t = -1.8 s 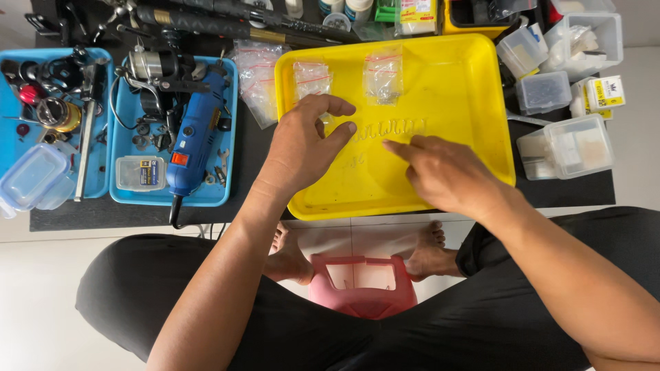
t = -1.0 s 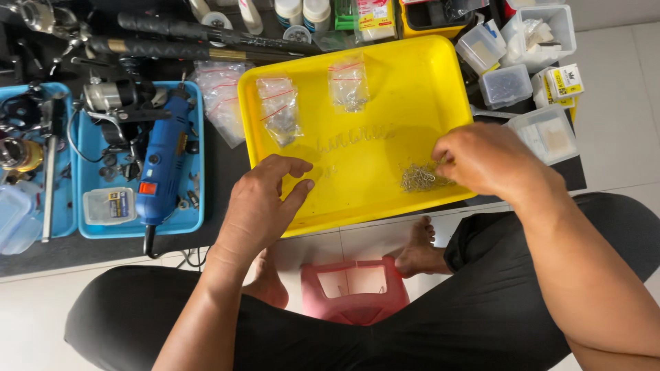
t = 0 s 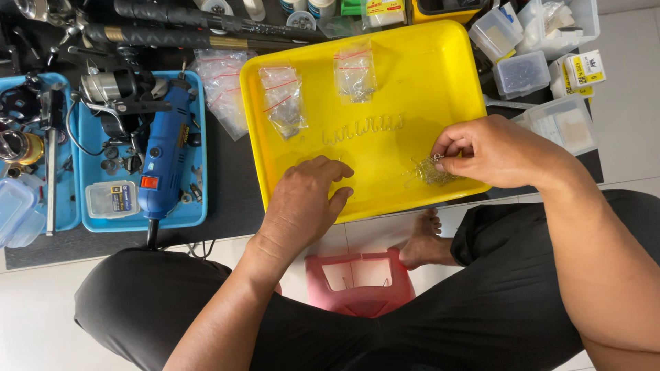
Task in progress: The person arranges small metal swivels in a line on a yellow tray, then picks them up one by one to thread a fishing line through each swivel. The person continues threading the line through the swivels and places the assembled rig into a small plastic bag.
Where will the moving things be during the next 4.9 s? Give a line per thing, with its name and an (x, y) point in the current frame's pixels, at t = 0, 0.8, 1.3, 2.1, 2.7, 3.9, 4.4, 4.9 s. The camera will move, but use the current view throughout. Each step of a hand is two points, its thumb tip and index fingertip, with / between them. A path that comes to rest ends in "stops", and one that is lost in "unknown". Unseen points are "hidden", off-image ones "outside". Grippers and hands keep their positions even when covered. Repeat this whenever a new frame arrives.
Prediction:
left hand: (347, 192)/(349, 176) (311, 170)/(308, 150) (296, 163)/(293, 141) (297, 163)/(294, 142) (299, 162)/(296, 142) (305, 168)/(302, 148) (304, 166)/(299, 148) (307, 187)/(301, 168)
right hand: (440, 172)/(435, 157) (403, 171)/(416, 182) (363, 156)/(361, 166) (343, 157)/(337, 158) (353, 155)/(349, 156) (413, 174)/(422, 176) (394, 171)/(402, 176) (405, 130)/(408, 135)

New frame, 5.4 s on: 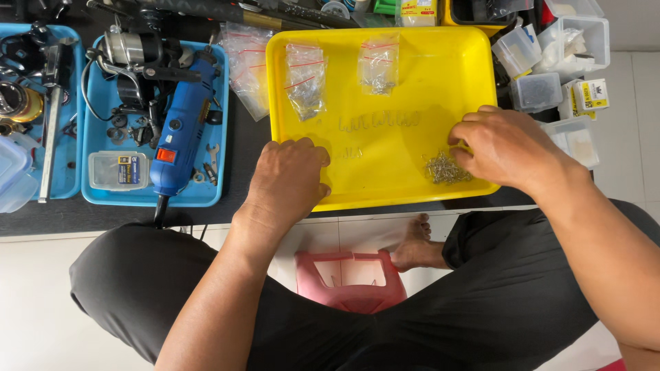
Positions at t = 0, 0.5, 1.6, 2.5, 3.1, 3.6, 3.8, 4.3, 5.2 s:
small clear zip bag with red seal line: hidden hidden hidden hidden hidden hidden hidden (245, 47) (364, 125)
left hand: (328, 190)/(325, 159) (336, 183)/(324, 160) (339, 181)/(331, 160) (373, 173)/(377, 157) (317, 137)/(319, 118) (193, 68)/(203, 37) (191, 66)/(191, 37) (200, 67)/(204, 38) (362, 147)/(369, 107)
right hand: (452, 155)/(451, 149) (454, 175)/(448, 174) (461, 163)/(450, 159) (457, 164)/(454, 158) (433, 142)/(431, 136) (317, 93)/(316, 82) (254, 85)/(261, 66) (256, 68)/(266, 72) (377, 132)/(372, 118)

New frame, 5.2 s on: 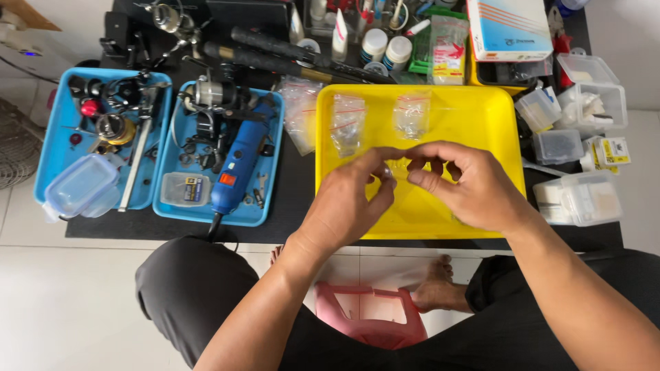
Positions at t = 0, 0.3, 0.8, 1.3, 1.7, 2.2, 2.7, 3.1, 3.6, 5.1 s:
small clear zip bag with red seal line: (397, 169) (405, 161) (410, 157) (409, 171) (408, 178) (412, 177) (406, 177) (378, 160) (381, 156) (399, 174)
left hand: (394, 187)/(402, 154) (393, 173)/(397, 157) (409, 177)/(403, 174) (409, 187)/(402, 183) (425, 188)/(420, 157) (425, 184)/(415, 174) (424, 195)/(418, 156) (398, 173)/(385, 138) (400, 172)/(384, 138) (416, 188)/(406, 153)
right hand: (409, 176)/(404, 163) (417, 171)/(419, 168) (409, 185)/(409, 175) (421, 175)/(425, 175) (422, 175)/(422, 178) (420, 183)/(421, 175) (423, 183)/(419, 163) (449, 143)/(444, 136) (452, 166)/(449, 155) (439, 159)/(444, 153)

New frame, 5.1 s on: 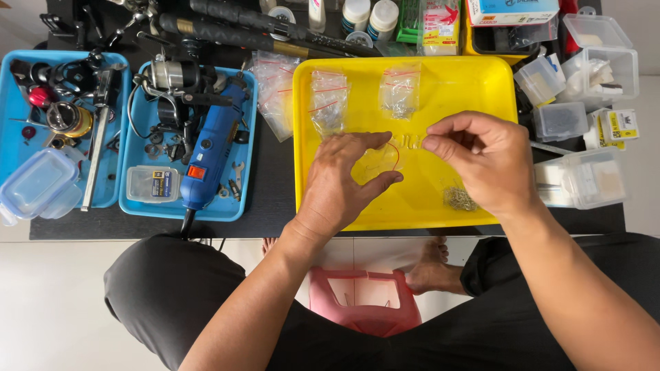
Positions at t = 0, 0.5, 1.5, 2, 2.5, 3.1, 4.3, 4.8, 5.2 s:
small clear zip bag with red seal line: (379, 160) (375, 157) (377, 161) (372, 157) (374, 160) (369, 146) (360, 142) (358, 143) (364, 147)
left hand: (398, 174)/(387, 136) (394, 173)/(384, 134) (396, 174)/(386, 138) (392, 171)/(380, 135) (394, 171)/(383, 135) (390, 163)/(373, 122) (382, 153)/(369, 116) (377, 155)/(365, 119) (384, 158)/(371, 124)
right hand: (424, 142)/(428, 135) (429, 132)/(424, 121) (417, 144)/(415, 140) (417, 147)/(412, 129) (411, 144)/(414, 138) (412, 142)/(407, 137) (390, 119)/(391, 116) (416, 135)/(409, 128) (411, 146)/(409, 138)

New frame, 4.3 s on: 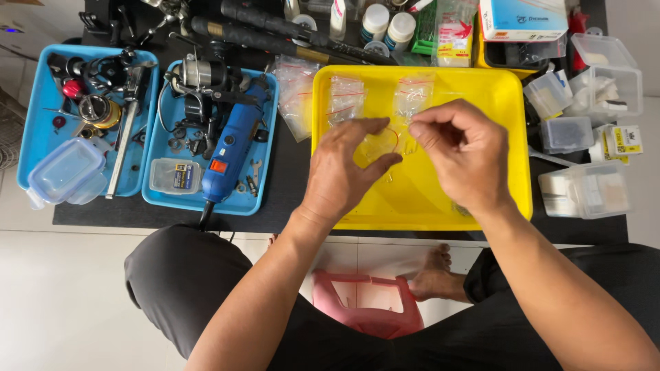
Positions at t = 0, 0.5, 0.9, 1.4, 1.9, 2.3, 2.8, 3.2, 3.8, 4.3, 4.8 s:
left hand: (398, 156)/(388, 121) (394, 157)/(383, 123) (399, 161)/(389, 128) (403, 168)/(394, 135) (397, 160)/(387, 127) (397, 162)/(387, 129) (387, 152)/(375, 119) (391, 157)/(381, 125) (390, 155)/(378, 122) (387, 151)/(375, 118) (392, 157)/(381, 125)
right hand: (409, 123)/(410, 121) (430, 141)/(424, 134) (424, 152)/(422, 145) (419, 146)/(415, 142) (414, 154)/(410, 139) (431, 133)/(431, 126) (413, 146)/(405, 132) (409, 148)/(407, 139) (419, 131)/(407, 119) (404, 153)/(403, 147) (414, 135)/(413, 133)

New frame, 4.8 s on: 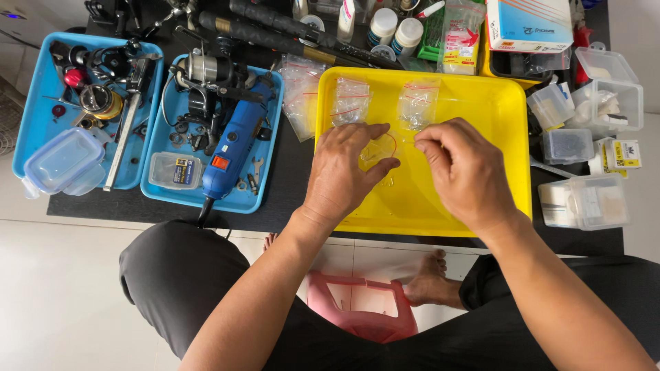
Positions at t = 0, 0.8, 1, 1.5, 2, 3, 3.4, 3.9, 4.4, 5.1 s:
small clear zip bag with red seal line: (376, 149) (364, 136) (366, 140) (363, 136) (359, 133) (405, 157) (412, 166) (398, 164) (346, 120) (355, 114)
left hand: (395, 160)/(385, 127) (380, 148)/(370, 113) (383, 152)/(374, 117) (381, 148)/(369, 113) (377, 145)/(365, 108) (407, 164)/(406, 146) (412, 165)/(408, 151) (382, 147)/(383, 138) (317, 94)/(314, 91) (288, 83)/(279, 66)
right hand: (419, 139)/(418, 137) (394, 157)/(391, 151) (418, 128)/(418, 122) (408, 127)/(401, 122) (383, 152)/(382, 146) (423, 157)/(419, 136) (429, 161)/(426, 152) (421, 156)/(419, 150) (362, 113)/(358, 103) (468, 176)/(465, 172)

